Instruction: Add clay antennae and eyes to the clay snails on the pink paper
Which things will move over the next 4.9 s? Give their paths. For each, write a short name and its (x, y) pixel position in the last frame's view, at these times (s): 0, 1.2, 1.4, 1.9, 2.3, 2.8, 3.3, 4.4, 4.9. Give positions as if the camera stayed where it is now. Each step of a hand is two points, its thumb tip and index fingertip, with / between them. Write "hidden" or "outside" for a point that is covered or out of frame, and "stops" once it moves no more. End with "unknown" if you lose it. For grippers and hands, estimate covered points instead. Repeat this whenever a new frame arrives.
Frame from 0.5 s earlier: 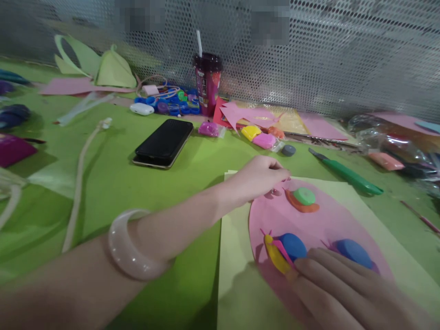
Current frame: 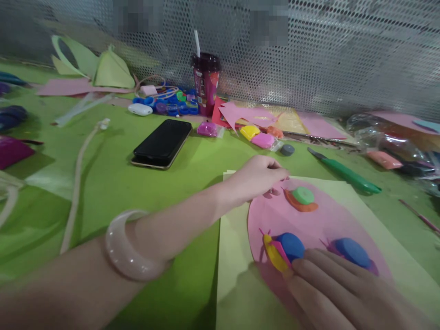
left hand: (288, 174)/(287, 178) (288, 173)/(286, 179) (288, 173)/(286, 178) (288, 174)/(285, 179) (288, 173)/(285, 177) (303, 163)/(288, 174) (333, 150)/(304, 158) (319, 160)/(303, 165) (319, 158)/(303, 162)
right hand: (300, 290)/(302, 295) (302, 283)/(298, 290) (298, 289)/(293, 297) (305, 291)/(285, 292) unknown

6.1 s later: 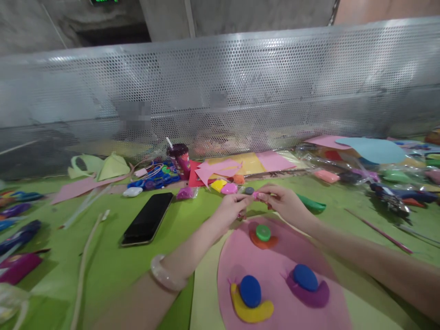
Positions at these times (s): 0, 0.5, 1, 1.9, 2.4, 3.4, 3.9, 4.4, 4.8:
left hand: (256, 196)/(257, 202) (257, 201)/(256, 205) (256, 198)/(251, 204) (257, 197)/(252, 201) (256, 195)/(251, 202) (260, 201)/(257, 209) (258, 197)/(254, 206) (252, 196)/(242, 206) (259, 198)/(253, 205)
right hand: (258, 194)/(254, 198) (257, 199)/(252, 199) (258, 198)/(254, 196) (263, 190)/(259, 195) (257, 201)/(252, 199) (261, 194)/(258, 199) (257, 202)/(247, 194) (259, 197)/(252, 199) (256, 206)/(249, 208)

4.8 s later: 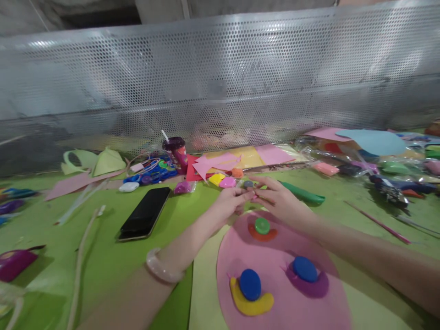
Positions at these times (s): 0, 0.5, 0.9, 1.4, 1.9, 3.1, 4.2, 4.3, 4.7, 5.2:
bright pink clay packet: (228, 182) (228, 182) (228, 182) (227, 182) (235, 187) (245, 198) (247, 198) (247, 198) (247, 196) (247, 194)
left hand: (259, 191)/(252, 198) (256, 187)/(252, 195) (256, 188)/(250, 199) (238, 195)/(236, 179) (232, 182)/(235, 180) (249, 192)/(246, 193) (255, 201)/(250, 198) (255, 204)/(249, 198) (253, 204)/(250, 192) (236, 187)/(243, 179)
right hand: (255, 200)/(248, 201) (263, 183)/(254, 186) (255, 200)/(247, 193) (264, 188)/(263, 195) (260, 188)/(253, 179) (266, 185)/(251, 182) (259, 193)/(253, 195) (259, 194)/(252, 196) (257, 196)/(253, 193) (260, 187)/(258, 185)

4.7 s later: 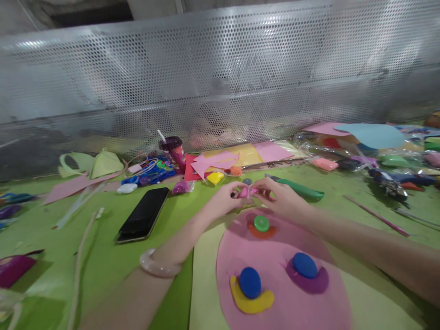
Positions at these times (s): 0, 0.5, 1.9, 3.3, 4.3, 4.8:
left hand: (252, 201)/(249, 190) (235, 185)/(241, 177) (237, 182)/(237, 176) (245, 181)/(242, 184) (243, 182)/(236, 183) (243, 188)/(246, 190)
right hand: (256, 194)/(251, 191) (259, 184)/(257, 182) (259, 185)/(249, 182) (257, 187)/(258, 197) (261, 181)/(262, 183) (262, 187)/(270, 197)

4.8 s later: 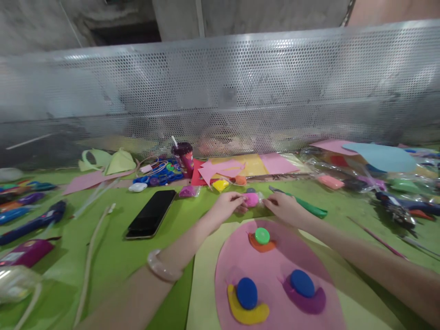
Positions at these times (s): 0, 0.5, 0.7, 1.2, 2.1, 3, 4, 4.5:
bright pink clay packet: (252, 199) (254, 198) (250, 203) (251, 204) (259, 208) (245, 206) (248, 210) (248, 211)
left hand: (246, 199)/(249, 201) (242, 197)/(248, 198) (238, 189)/(245, 190) (250, 194)/(254, 196) (256, 203)/(259, 201) (240, 190)/(244, 174) (253, 200)/(251, 198) (256, 201)/(251, 200)
right hand: (265, 199)/(272, 211) (260, 198)/(264, 206) (261, 204)/(264, 210) (259, 200)/(258, 198) (263, 198)/(259, 202) (265, 199)/(255, 189) (263, 200)/(260, 202) (264, 199)/(261, 198)

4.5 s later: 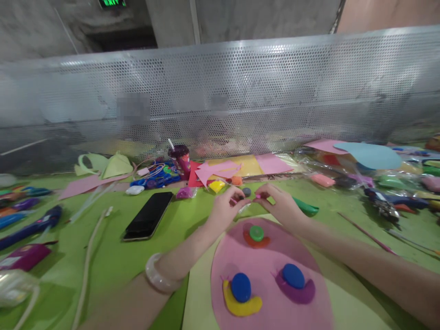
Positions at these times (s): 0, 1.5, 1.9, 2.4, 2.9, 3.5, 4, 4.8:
bright pink clay packet: (242, 209) (228, 193) (226, 193) stops
salmon clay packet: (322, 181) (317, 159) (314, 163) (256, 197) (254, 197) (250, 194) stops
small pink clay piece: (258, 197) (256, 208) stops
left hand: (250, 200)/(246, 199) (244, 208)/(245, 201) (242, 198)/(245, 191) (250, 200)/(248, 199) (251, 198)/(250, 202) (249, 197)/(243, 201) (254, 202)/(248, 205) (250, 204)/(248, 194)
right hand: (257, 197)/(255, 197) (309, 163)/(311, 161) (309, 167)/(317, 156) (260, 202)/(247, 188) (264, 199)/(246, 187) (256, 204)/(247, 190) (256, 202)/(256, 208) (261, 199)/(261, 207)

